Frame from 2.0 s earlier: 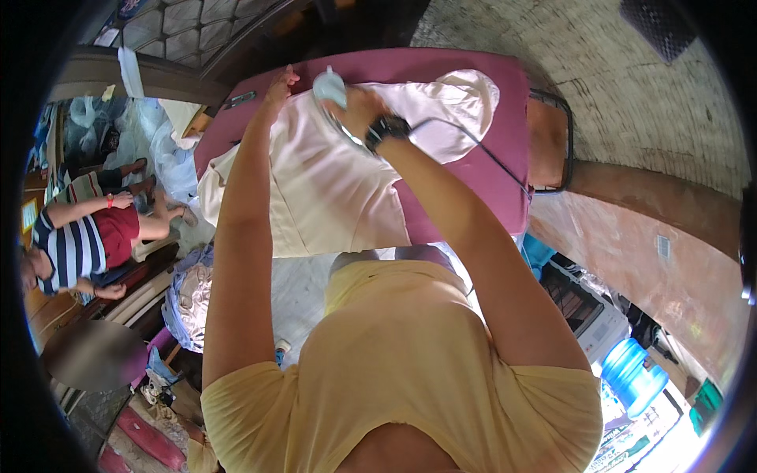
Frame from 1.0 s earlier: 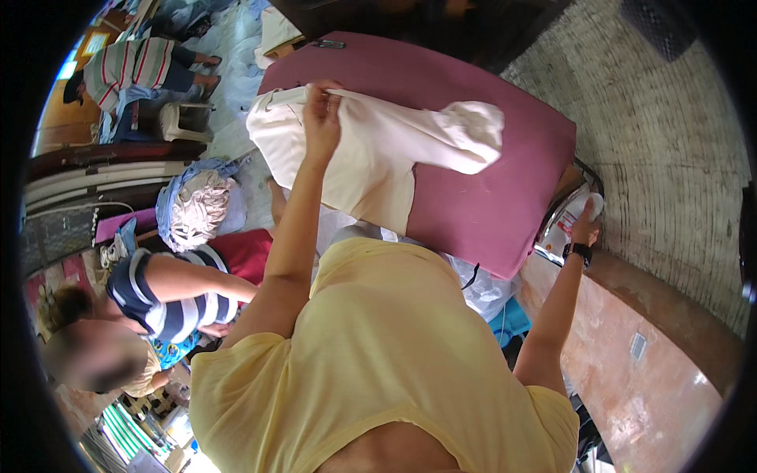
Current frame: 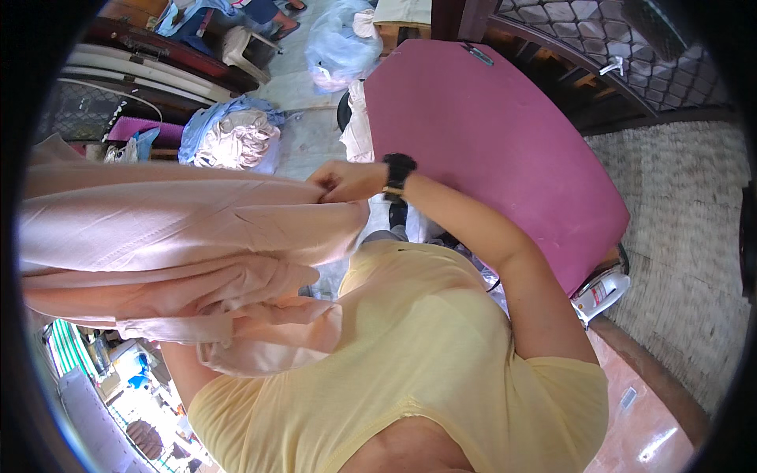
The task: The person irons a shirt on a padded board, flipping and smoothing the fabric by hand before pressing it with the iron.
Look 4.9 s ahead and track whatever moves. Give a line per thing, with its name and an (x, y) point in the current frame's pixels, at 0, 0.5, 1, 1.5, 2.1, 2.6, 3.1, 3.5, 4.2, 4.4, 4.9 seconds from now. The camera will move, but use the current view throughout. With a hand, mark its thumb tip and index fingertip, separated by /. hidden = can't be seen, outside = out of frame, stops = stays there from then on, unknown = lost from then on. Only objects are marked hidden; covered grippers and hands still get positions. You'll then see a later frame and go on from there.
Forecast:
pale pink shirt: (189, 242) (243, 117) (256, 91) (323, 113) (356, 80) outside (469, 168) (493, 167) (494, 176) (490, 179) (500, 169)
left hand: (131, 292)/(125, 264) (82, 165)/(84, 134) unknown
right hand: (317, 208)/(307, 204) (457, 103)/(457, 94) (472, 132)/(457, 120) (488, 169)/(494, 143) (554, 99)/(562, 91) (645, 43)/(647, 28) (604, 218)/(599, 201) (586, 210)/(588, 217) (566, 224)/(568, 226) (567, 228)/(568, 226) (546, 226)/(552, 230)

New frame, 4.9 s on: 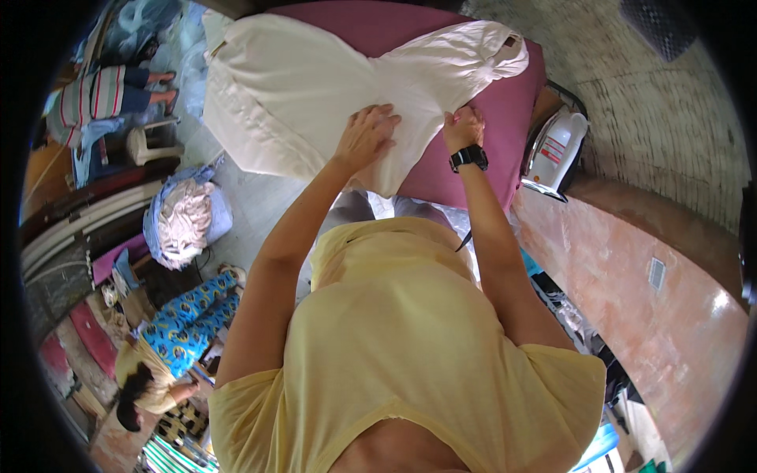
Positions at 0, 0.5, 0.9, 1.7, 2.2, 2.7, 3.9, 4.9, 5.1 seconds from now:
white electric clothes iron: (556, 151) (556, 151) (557, 156) (433, 104) (423, 95) (415, 84) (421, 134) (439, 111) (421, 131)
pale pink shirt: (331, 101) (329, 98) (332, 100) (338, 105) (342, 109) (331, 106) (347, 108) (368, 108) (352, 105)
left hand: (392, 134)/(398, 117) (431, 144)/(449, 119) (430, 84)/(439, 77) (467, 27)/(464, 21) (448, 40)/(442, 20) (409, 41)/(399, 36) (469, 53)/(487, 55) (502, 53)/(510, 53) (457, 42)/(443, 14)
right hand: (446, 115)/(456, 116) (515, 135)/(532, 132) (572, 131)/(566, 153) (438, 90)/(442, 115) (423, 78)/(433, 104) (412, 71)/(427, 88) (408, 134)/(427, 151) (443, 94)/(435, 116) (415, 116)/(417, 137)

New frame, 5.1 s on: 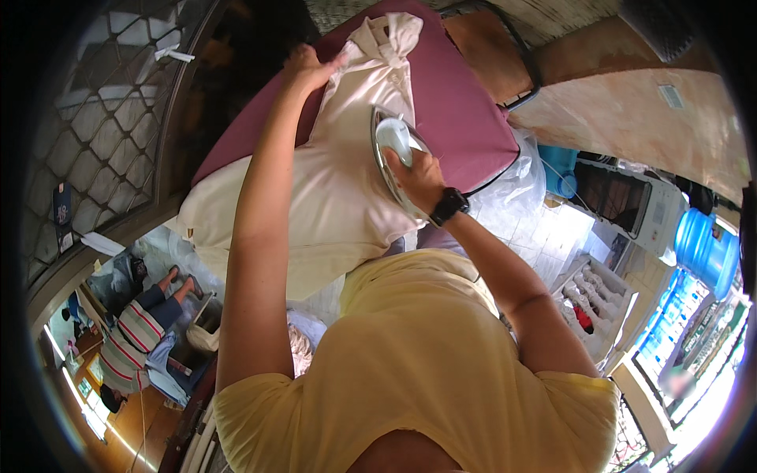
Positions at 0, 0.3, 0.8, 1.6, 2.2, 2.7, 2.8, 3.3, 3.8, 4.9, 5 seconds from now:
white electric clothes iron: (399, 156) (363, 128) (379, 166) (416, 162) (357, 118) (340, 103) (333, 94) (300, 121) (374, 142) (418, 171) (439, 171)
pale pink shirt: (331, 195) (321, 205) stops
left hand: (346, 57)/(310, 48) (319, 52)/(322, 53) (271, 107)/(274, 117) (251, 103)/(266, 107) (256, 97)/(266, 103) (256, 100)/(267, 104) (258, 100)/(266, 104) (253, 101)/(271, 105) (258, 99)/(274, 103) (256, 104)/(266, 107) (261, 107)/(267, 110)
right hand: (383, 153)/(400, 163) (353, 123)/(377, 118) (387, 174)/(400, 150) (428, 160)/(441, 151) (351, 93)/(373, 94) (334, 80)/(354, 78) (322, 67)/(346, 62) (286, 107)/(321, 96) (378, 121)/(395, 118) (428, 164)/(438, 153) (446, 156)/(456, 147)

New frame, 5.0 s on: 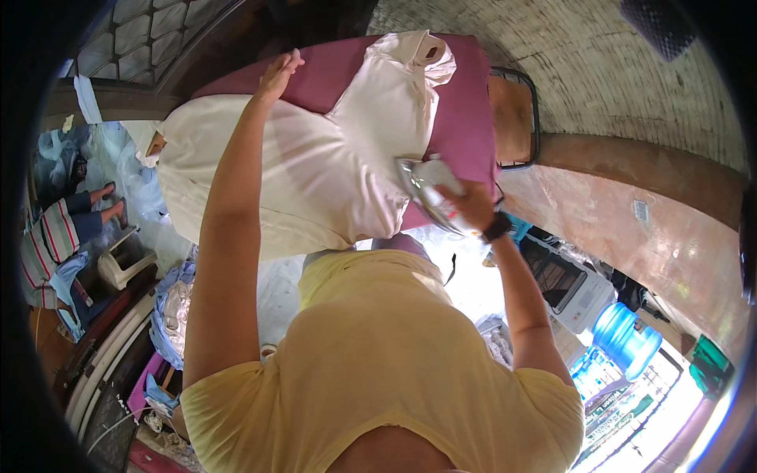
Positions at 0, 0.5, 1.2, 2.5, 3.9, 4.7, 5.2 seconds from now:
white electric clothes iron: (433, 193) (515, 122) (521, 134) stops
pale pink shirt: (317, 171) (313, 168) (291, 178) (361, 143) (366, 201) (106, 261) (112, 320)
left hand: (296, 62)/(295, 68) (290, 108)/(284, 104) (278, 109)/(276, 104) (228, 141)/(216, 136) unknown
right hand: (439, 184)/(446, 179) (516, 99)/(526, 114) (381, 215)/(396, 205) (419, 205)/(431, 212) (722, 145)/(719, 127) unknown

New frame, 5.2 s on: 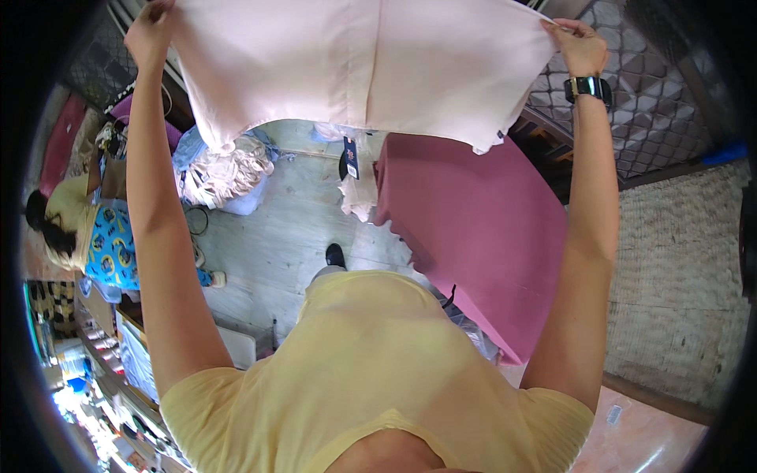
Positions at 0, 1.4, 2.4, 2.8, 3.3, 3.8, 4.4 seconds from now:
pale pink shirt: (361, 65) (348, 37) (409, 40) (409, 63) (408, 72) stops
pale pink shirt: (360, 189) (360, 189) (360, 189) (360, 189) (360, 189) (370, 176) (344, 162)
left hand: (172, 2)/(167, 0) (260, 55)/(261, 52) (357, 53)/(360, 50) (349, 129)/(351, 125) (355, 191)/(354, 185) (359, 207)/(363, 200) (331, 125)/(333, 125)
right hand: (548, 27)/(561, 26) (436, 52)/(435, 46) (470, 75)/(473, 77) (425, 95)/(429, 98) (338, 196)/(346, 197) (361, 241)/(365, 240) (349, 196)/(360, 189)

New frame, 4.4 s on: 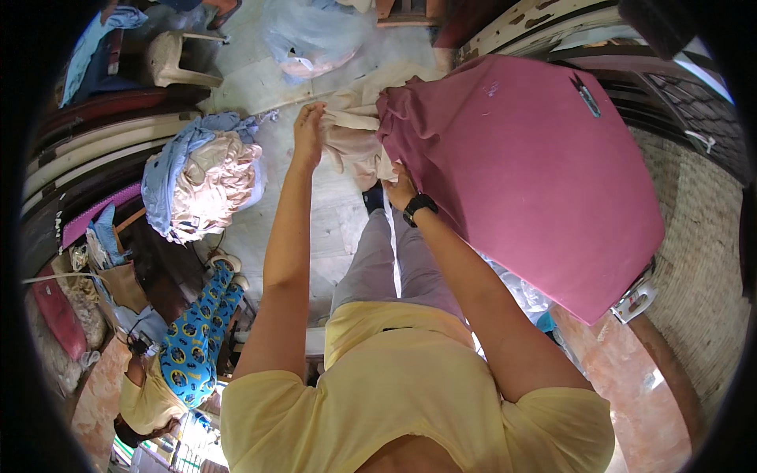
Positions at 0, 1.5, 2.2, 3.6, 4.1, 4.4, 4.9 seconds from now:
pale pink shirt: (355, 128) (574, 202) (581, 202) hidden (278, 261) (619, 254) (550, 192)
left hand: (318, 104)/(321, 100) (586, 188)/(617, 181) (559, 240)/(561, 232) unknown
right hand: (384, 181)/(393, 162) (637, 265)/(644, 259) (628, 274)/(629, 269) unknown

